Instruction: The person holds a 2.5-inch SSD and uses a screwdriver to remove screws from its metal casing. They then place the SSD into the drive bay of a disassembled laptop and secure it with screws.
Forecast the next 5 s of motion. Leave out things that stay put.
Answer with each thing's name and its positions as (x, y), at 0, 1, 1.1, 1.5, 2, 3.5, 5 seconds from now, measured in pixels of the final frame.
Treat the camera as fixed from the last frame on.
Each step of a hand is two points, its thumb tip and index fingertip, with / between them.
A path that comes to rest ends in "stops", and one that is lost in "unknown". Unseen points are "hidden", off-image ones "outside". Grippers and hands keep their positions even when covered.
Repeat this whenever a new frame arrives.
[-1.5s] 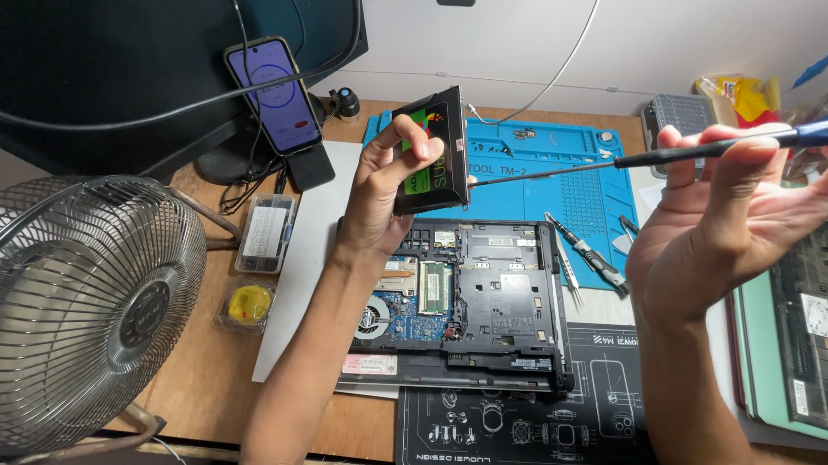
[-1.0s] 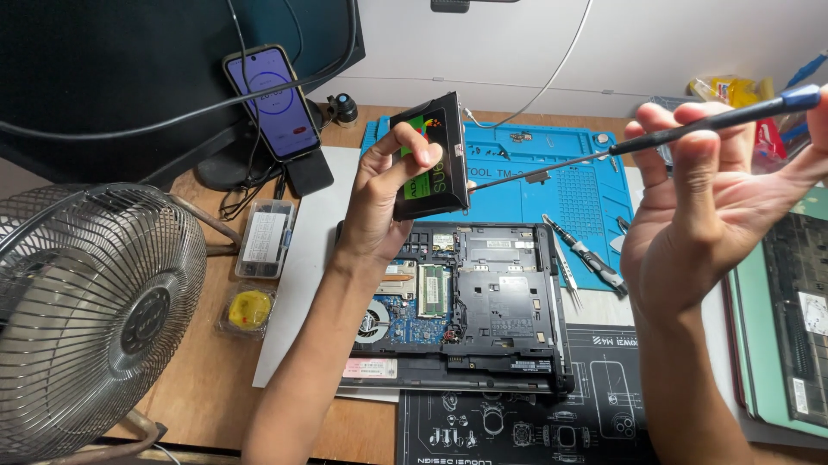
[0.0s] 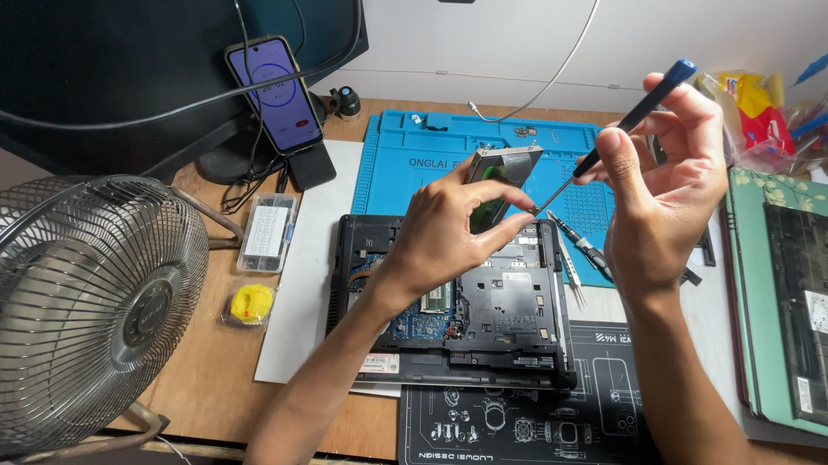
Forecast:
black SSD with green label in metal caddy: (499, 185) (493, 199) (487, 194) (465, 182) (463, 179) (466, 167) (424, 157)
long screwdriver with black and blue handle: (602, 152) (581, 178) (587, 178) (692, 156) (668, 150) (693, 134) (700, 137)
left hand: (530, 220)/(529, 209) (523, 217)/(522, 224) (518, 211)/(516, 217) (485, 179)/(485, 170) (480, 170)/(480, 162) (472, 173)/(447, 135) (432, 141)/(469, 123)
right hand: (607, 127)/(655, 87) (590, 143)/(602, 87) (596, 140)/(614, 82) (795, 148)/(766, 132) (719, 147)/(783, 124) (796, 130)/(779, 123) (804, 143)/(796, 127)

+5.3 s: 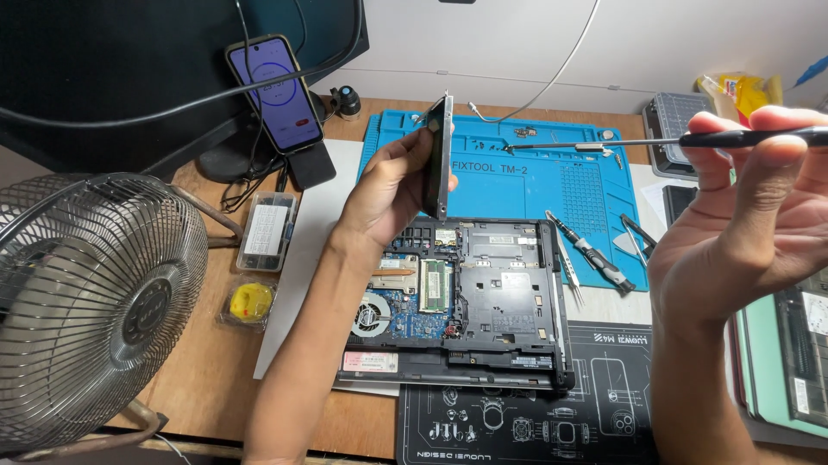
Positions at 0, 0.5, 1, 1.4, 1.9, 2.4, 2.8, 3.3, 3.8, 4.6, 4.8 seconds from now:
black SSD with green label in metal caddy: (439, 158) (437, 144) (436, 144) (439, 145) (435, 142) (434, 141) (432, 142) (430, 141) (421, 136) (385, 120) (379, 124)
long screwdriver with black and blue handle: (688, 139) (661, 158) (656, 154) (661, 162) (656, 144) (656, 156) (652, 156) (644, 147) (634, 147) (535, 167) (514, 182)
left hand: (428, 135)/(449, 130) (451, 150)/(444, 117) (454, 156)/(448, 116) (459, 157)/(445, 116) (457, 155)/(439, 115) (456, 153)/(440, 113) (455, 153)/(437, 111) (452, 154)/(437, 109) (444, 148)/(425, 109) (398, 122)/(392, 103) (388, 123)/(389, 108)
right hand: (788, 139)/(764, 131) (723, 153)/(809, 150) (715, 159)/outside (697, 149)/outside (735, 143)/outside (764, 157)/outside (754, 144)/(824, 128) (749, 142)/(823, 111) (710, 134)/(812, 118) (582, 175)/(596, 139) (557, 190)/(548, 183)

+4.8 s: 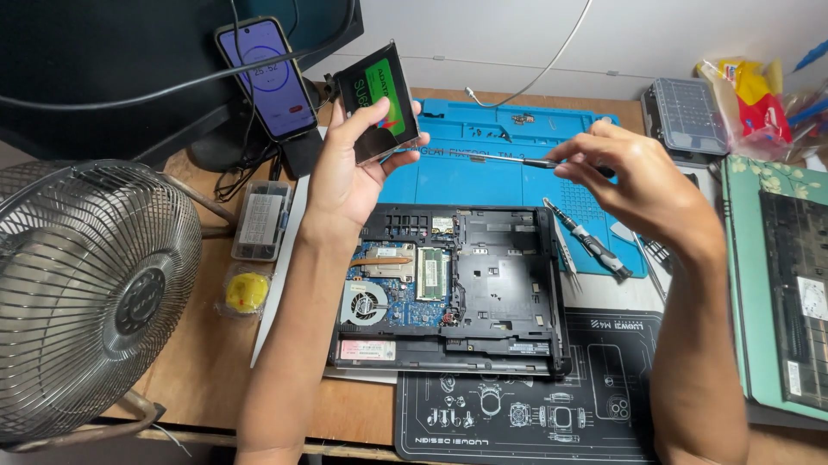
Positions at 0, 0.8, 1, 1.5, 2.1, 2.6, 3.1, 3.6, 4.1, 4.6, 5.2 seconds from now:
black SSD with green label in metal caddy: (376, 106) (437, 160) (438, 156) (461, 156) (477, 147) (483, 163) (496, 219) (495, 230) (498, 230) (492, 231) (501, 229)
long screwdriver with black and blue handle: (520, 160) (530, 192) (502, 190) stops
left hand: (387, 104)/(387, 89) (437, 150)/(421, 108) (435, 146)/(423, 109) (456, 144)/(426, 132) (450, 139)/(430, 107) (455, 144)/(453, 89) (449, 206)/(477, 181) (453, 220)/(480, 189) (444, 224)/(494, 212) (451, 221)/(484, 213) (450, 211)/(479, 214)
right hand: (559, 173)/(549, 167) (526, 186)/(523, 169) (504, 159)/(499, 146) (463, 224)/(480, 127) (497, 207)/(506, 116) (513, 213)/(511, 124) (530, 263)/(532, 203) (532, 264)/(526, 213) (513, 224)/(547, 225) (535, 229)/(550, 237) (542, 227)/(554, 241)

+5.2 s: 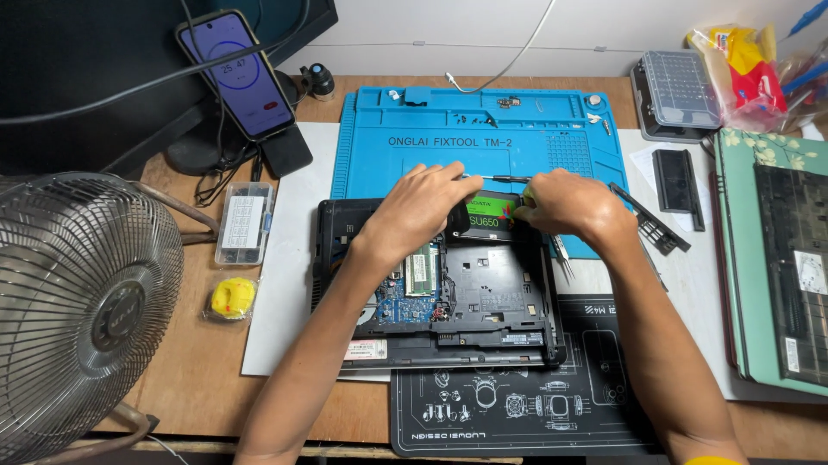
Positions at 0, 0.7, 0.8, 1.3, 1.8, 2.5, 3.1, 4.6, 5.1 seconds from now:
left hand: (436, 201)/(466, 202) (442, 211)/(455, 217) (442, 209)/(456, 216) (440, 215)/(458, 221) (455, 213)/(460, 218) (450, 214)/(455, 219) (457, 217)/(482, 194) (433, 204)/(465, 210) (437, 209)/(464, 215)

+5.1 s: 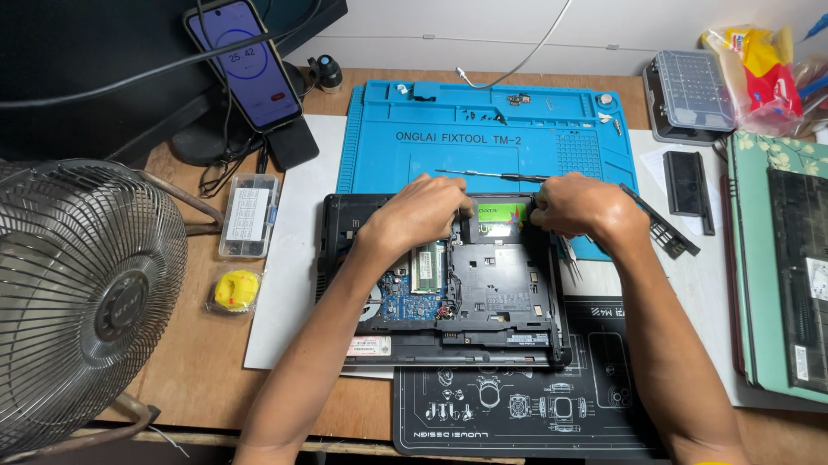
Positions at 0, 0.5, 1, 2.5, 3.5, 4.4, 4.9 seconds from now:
black SSD with green label in metal caddy: (499, 220) (497, 219) (495, 219) (491, 210) (492, 212) (486, 205) (488, 201)
left hand: (442, 210)/(469, 216) (439, 193)/(468, 188) (429, 178)/(449, 174) (342, 166)/(353, 159) (351, 177)/(366, 165) (442, 222)/(457, 214) (436, 219)/(460, 208)
right hand: (546, 216)/(553, 226) (543, 213)/(550, 229) (526, 214)/(545, 223) (519, 215)/(531, 225) (518, 217)/(528, 218) (519, 200)/(531, 206) (513, 196)/(524, 205)

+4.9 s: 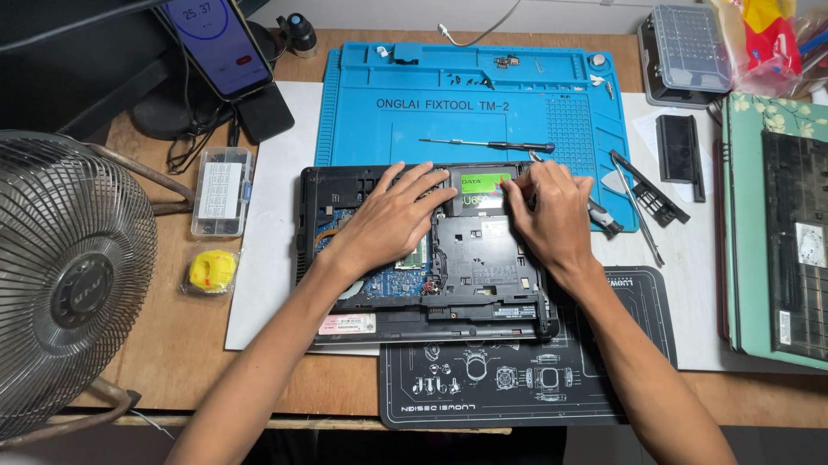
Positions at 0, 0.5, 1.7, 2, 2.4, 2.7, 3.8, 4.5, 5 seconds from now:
left hand: (428, 211)/(453, 199) (430, 216)/(452, 204) (445, 183)/(452, 194) (446, 184)/(453, 190) (451, 186)/(455, 195) (453, 187)/(457, 198) (480, 163)/(502, 138) (456, 184)/(456, 192) (449, 177)/(458, 184)

